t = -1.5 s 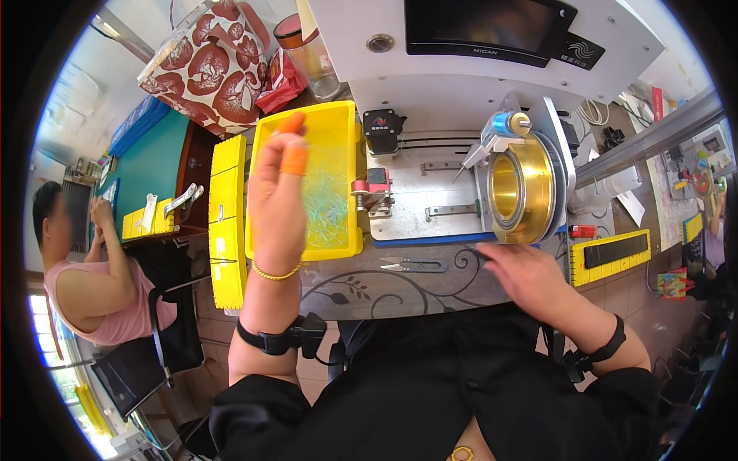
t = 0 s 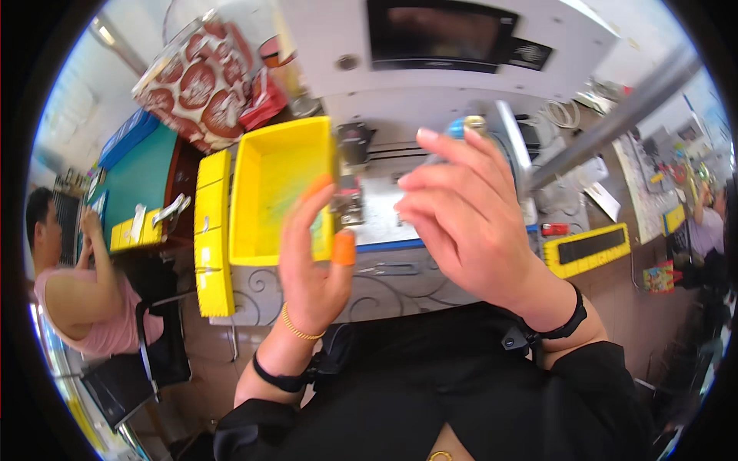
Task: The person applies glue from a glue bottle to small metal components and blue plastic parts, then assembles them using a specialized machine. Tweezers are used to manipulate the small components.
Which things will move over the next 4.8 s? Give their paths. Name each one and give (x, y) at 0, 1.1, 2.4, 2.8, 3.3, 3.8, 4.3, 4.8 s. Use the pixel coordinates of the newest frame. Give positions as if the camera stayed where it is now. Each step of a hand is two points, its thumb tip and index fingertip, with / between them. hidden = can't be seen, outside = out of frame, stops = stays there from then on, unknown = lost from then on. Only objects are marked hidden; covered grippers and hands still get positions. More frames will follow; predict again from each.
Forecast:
thin clear fishing line with hook: (367, 184) (599, 170) hidden (593, 269) (589, 269) (584, 269) (581, 269) hidden
left hand: (346, 229)/(332, 188) (570, 205)/(566, 210) (556, 299)/(582, 260) (562, 293)/(592, 263) (563, 268)/(586, 253) (565, 271)/(590, 261) (566, 272)/(585, 265) (538, 262)/(561, 252)
right hand: (420, 210)/(424, 205) (622, 148)/(618, 141) (682, 339)/(678, 345) (595, 278)/(599, 281) (638, 358)/(639, 356) (578, 272)/(582, 276) (574, 273)/(578, 277) (586, 319)/(591, 316)

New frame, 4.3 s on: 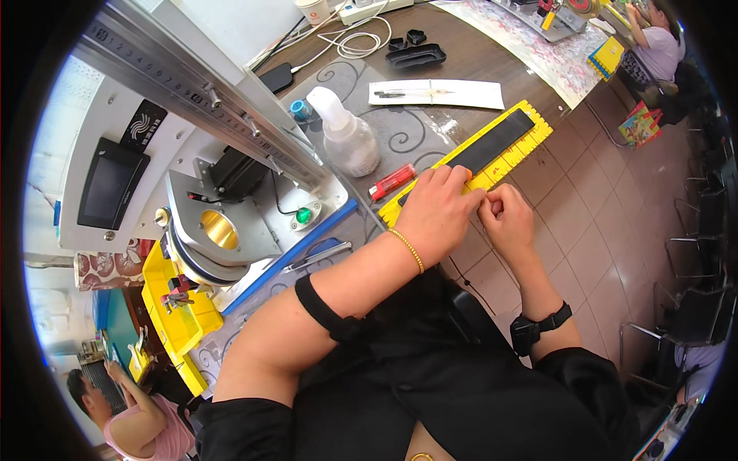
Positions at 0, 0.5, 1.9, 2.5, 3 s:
thin clear fishing line with hook: (484, 195) hidden (292, 107) (295, 133) (305, 136)
left hand: (457, 213)/(481, 190) (391, 232)/(414, 204) (286, 161)/(339, 149) (308, 194)/(342, 203) (322, 208)/(351, 217)
right hand: (483, 201)/(492, 202) (547, 237)/(553, 230) (286, 63)/(299, 71) (275, 69)/(289, 74) (281, 60)/(291, 67)

